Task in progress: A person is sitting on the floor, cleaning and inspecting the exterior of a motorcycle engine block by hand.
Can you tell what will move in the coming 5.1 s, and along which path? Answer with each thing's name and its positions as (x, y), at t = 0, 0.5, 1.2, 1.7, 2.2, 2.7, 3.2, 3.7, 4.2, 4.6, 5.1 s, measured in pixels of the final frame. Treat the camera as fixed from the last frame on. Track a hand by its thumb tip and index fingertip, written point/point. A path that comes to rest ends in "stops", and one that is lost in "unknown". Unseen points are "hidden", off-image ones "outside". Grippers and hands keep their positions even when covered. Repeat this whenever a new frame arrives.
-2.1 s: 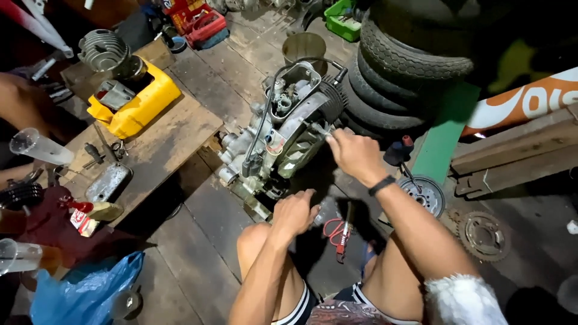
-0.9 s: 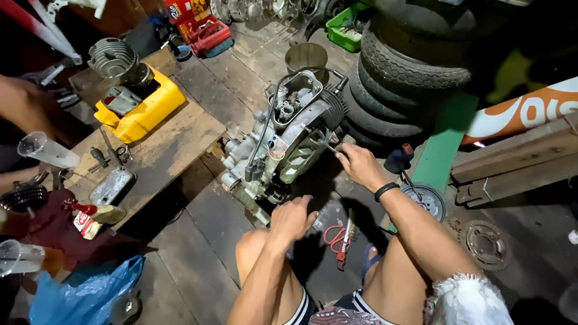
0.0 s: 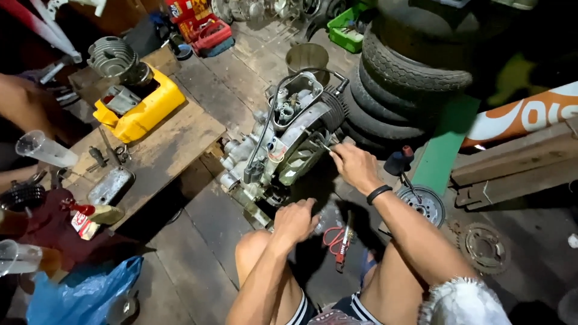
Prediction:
small slim metal cleaning brush: (326, 147) (327, 145) (326, 146) (328, 149) (325, 149) (331, 136) (337, 154) (326, 157) (326, 157) (323, 160) (325, 155)
left hand: (315, 218)/(312, 204) (315, 219)/(311, 204) (316, 218)/(312, 203) (316, 218)/(313, 203) (317, 218)/(314, 204) (316, 220)/(313, 206) (305, 190)/(301, 167) (291, 180)/(292, 177) stops
right hand: (333, 152)/(336, 156) (333, 151)/(340, 155) (334, 153)/(340, 157) (335, 154)/(341, 160) (332, 154)/(338, 158) (340, 141)/(339, 141) (343, 162)/(345, 155) (338, 163)/(339, 160) (341, 162)/(348, 165) (334, 165)/(337, 167) (337, 163)/(343, 163)

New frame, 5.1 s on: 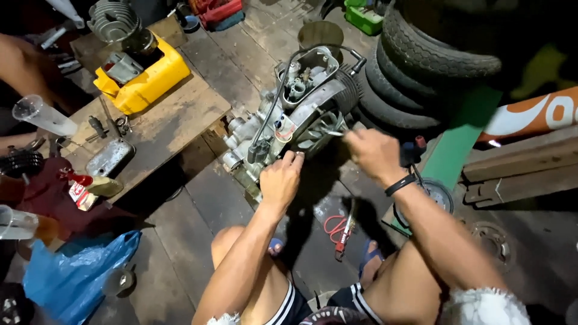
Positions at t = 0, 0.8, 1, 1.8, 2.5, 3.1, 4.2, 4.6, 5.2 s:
right hand: (348, 143)/(354, 143) (345, 140)/(342, 141) (358, 137)/(355, 137) (354, 137)/(354, 140) (342, 146)/(344, 146) (350, 139)/(352, 142) (343, 143)/(348, 147) (345, 143)/(350, 144) (346, 140)/(352, 144)

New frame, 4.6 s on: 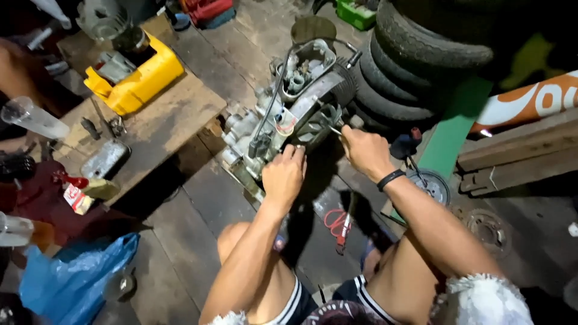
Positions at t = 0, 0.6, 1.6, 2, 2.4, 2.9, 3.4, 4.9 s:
right hand: (344, 139)/(349, 141) (345, 137)/(351, 140) (356, 136)/(352, 136) (352, 135)/(351, 135) (346, 135)/(349, 140) (344, 137)/(350, 142) stops

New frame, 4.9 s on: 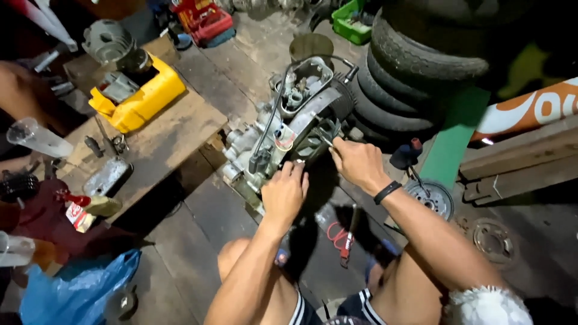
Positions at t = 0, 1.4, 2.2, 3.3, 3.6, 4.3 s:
small slim metal cleaning brush: (327, 142) (327, 142) (342, 145) (327, 145) (326, 143) (333, 144)
right hand: (336, 147)/(343, 155) (342, 142)/(343, 149) (356, 151)/(364, 157) (334, 149)/(335, 161) (332, 148)/(337, 158) (335, 152)/(346, 158)

